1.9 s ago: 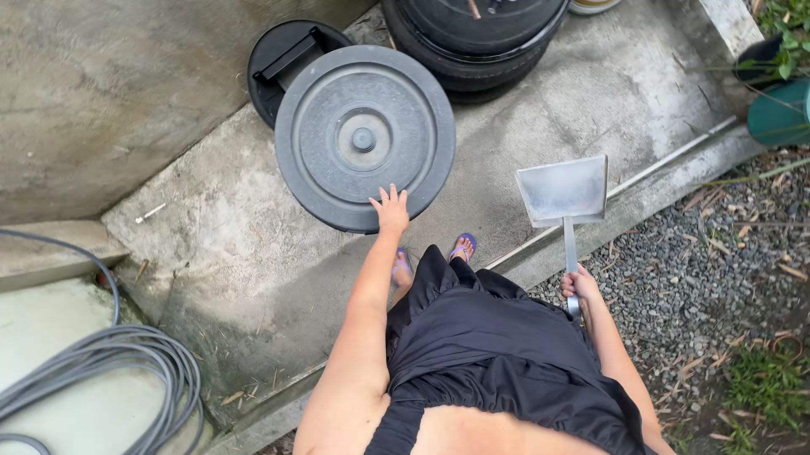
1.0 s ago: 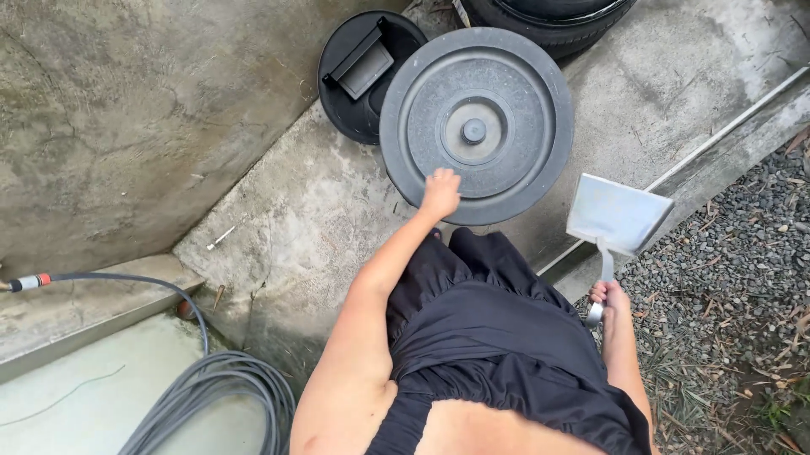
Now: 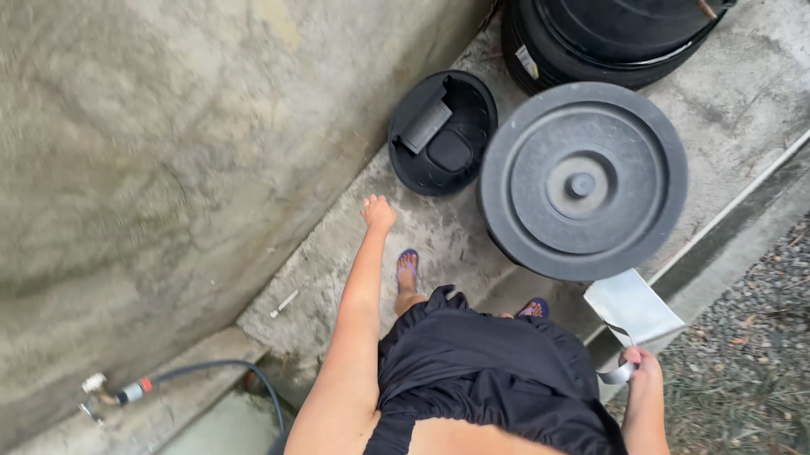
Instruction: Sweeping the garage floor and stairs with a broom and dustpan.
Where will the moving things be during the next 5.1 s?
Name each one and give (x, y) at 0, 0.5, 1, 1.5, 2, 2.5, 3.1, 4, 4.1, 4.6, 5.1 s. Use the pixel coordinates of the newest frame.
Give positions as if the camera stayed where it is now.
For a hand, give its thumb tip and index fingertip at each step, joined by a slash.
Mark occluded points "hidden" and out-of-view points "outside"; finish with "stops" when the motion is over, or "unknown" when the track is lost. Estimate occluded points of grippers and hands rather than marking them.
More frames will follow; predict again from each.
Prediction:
long-handled metal dustpan: (633, 311) (552, 307) (533, 305) (526, 302) (527, 305) (544, 323) (591, 413) (571, 371) (577, 368) (596, 366) (684, 365)
domed swing-flap bin lid: (440, 133) (438, 121) (442, 125) (445, 134) (433, 137) (522, 95) (626, 243) (617, 174) (616, 172) stops
left hand: (394, 207)/(384, 196) (392, 143)/(381, 133) (399, 128)/(387, 110) (425, 135)/(420, 133) (410, 145)/(403, 149) (460, 190)/(467, 187) (558, 317)/(558, 316) (544, 210)/(542, 206) (547, 210)/(545, 208) (543, 288)/(547, 278) (604, 329)/(612, 309)
right hand: (633, 338)/(641, 348) (565, 337)/(572, 342) (546, 345)/(551, 350) (537, 342)/(542, 346) (521, 341)/(526, 348) (536, 361)/(541, 369) (553, 453)/outside (534, 430)/(539, 432) (537, 427)/(542, 426) (550, 411)/(555, 412) (615, 432)/(621, 425)

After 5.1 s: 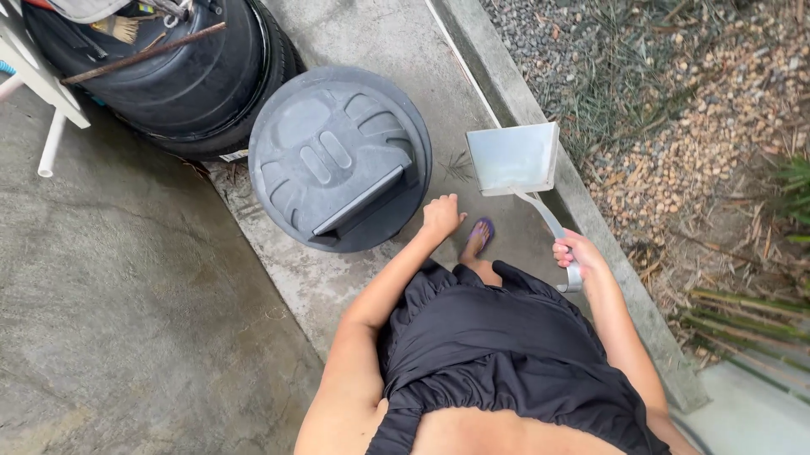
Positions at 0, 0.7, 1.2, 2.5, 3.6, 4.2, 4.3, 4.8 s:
long-handled metal dustpan: (515, 163) (544, 2) outside outside outside outside outside outside
left hand: (466, 216)/(452, 202) (513, 90)/(498, 82) outside outside outside outside outside outside
right hand: (556, 240)/(553, 232) (607, 76)/(596, 69) outside outside outside outside outside outside

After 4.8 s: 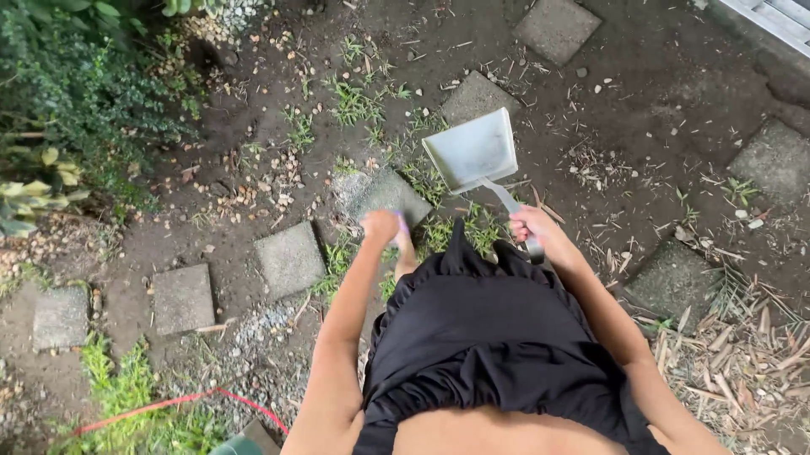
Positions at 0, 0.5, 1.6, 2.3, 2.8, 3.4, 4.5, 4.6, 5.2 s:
long-handled metal dustpan: (473, 154) (425, 70) outside outside outside outside outside outside outside
left hand: (395, 216)/(389, 221) (367, 108)/(360, 109) outside outside outside outside outside outside outside
right hand: (510, 216)/(511, 213) (441, 111)/(449, 114) outside outside outside outside outside outside outside

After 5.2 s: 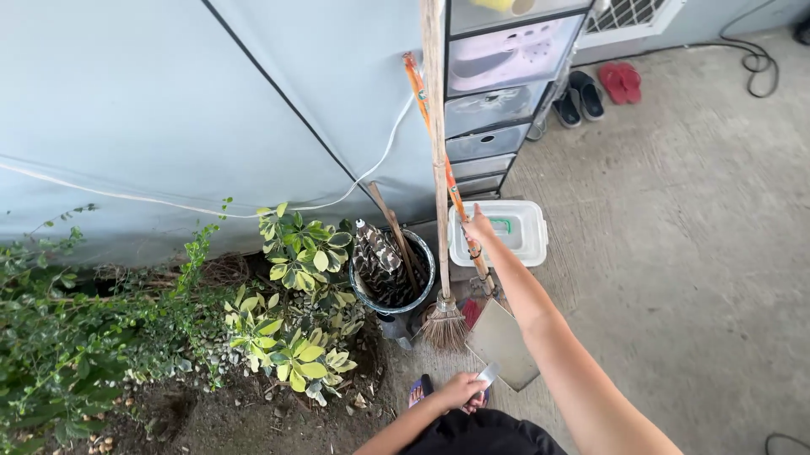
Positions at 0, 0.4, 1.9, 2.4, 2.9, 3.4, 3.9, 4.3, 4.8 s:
long-handled metal dustpan: (501, 346) (505, 340) (611, 452) (673, 419) (724, 365) (799, 306) outside outside outside
orange-handled broom: (458, 205) (457, 184) outside outside outside outside outside outside outside
left hand: (489, 384)/(489, 392) (503, 387)/(500, 397) (550, 447)/(538, 449) (620, 411)/(615, 416) (681, 338)/(661, 344) (768, 294)/(746, 294) outside outside outside
right hand: (461, 222)/(479, 200) (454, 201)/(463, 188) outside outside outside outside outside outside outside

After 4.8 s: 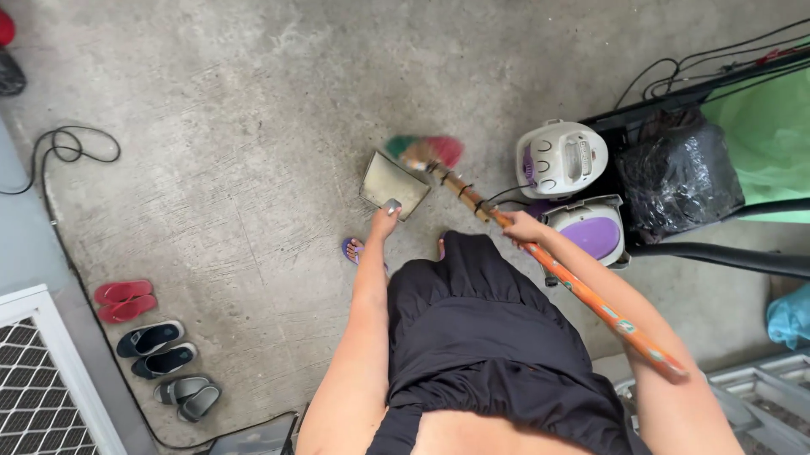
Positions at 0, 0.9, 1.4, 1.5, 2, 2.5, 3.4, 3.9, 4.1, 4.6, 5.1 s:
long-handled metal dustpan: (394, 187) (390, 190) (363, 175) (353, 174) (338, 189) (311, 192) (251, 184) (210, 150) (213, 146) (202, 142) (161, 132)
orange-handled broom: (521, 236) (528, 229) (516, 157) (500, 145) (487, 227) (485, 205) (427, 138) (340, 48) (334, 70) outside (308, 53)
left hand: (408, 201)/(397, 206) (390, 205)/(383, 213) (365, 206)/(367, 218) (360, 204)/(362, 216) (347, 206)/(344, 213) (320, 216)/(317, 220) (255, 212)/(262, 223) (229, 162)/(241, 173) (229, 157)/(240, 169) (212, 155)/(224, 167) (169, 132)/(178, 141)
right hand: (500, 234)/(492, 215) (505, 227)/(492, 210) (496, 155)/(491, 131) (479, 139)/(478, 118) (477, 236)/(462, 214) (464, 198)/(465, 179) (411, 142)/(406, 121) (317, 56)/(312, 50) (307, 86)/(300, 84) outside (283, 73)/(277, 73)

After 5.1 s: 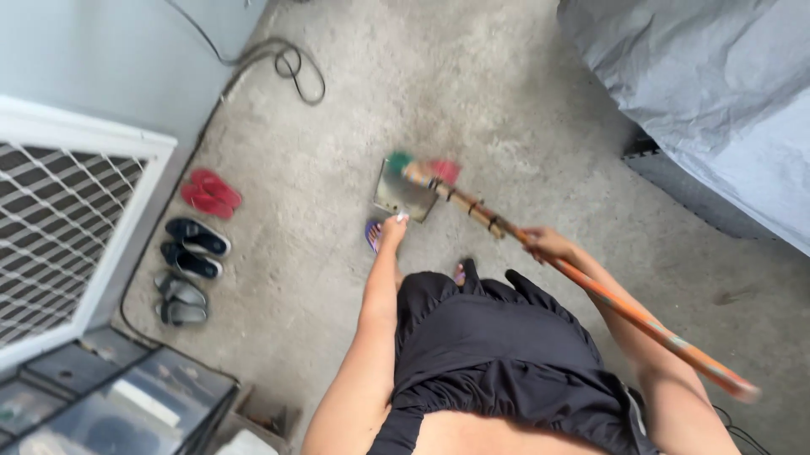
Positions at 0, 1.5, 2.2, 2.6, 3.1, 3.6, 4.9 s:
long-handled metal dustpan: (404, 195) (353, 55) outside outside outside outside outside
orange-handled broom: (551, 253) (546, 71) outside outside outside outside outside
left hand: (411, 204)/(406, 207) (343, 72)/(340, 87) outside outside outside outside outside
right hand: (521, 247)/(512, 231) (532, 59)/(537, 38) outside outside outside outside outside

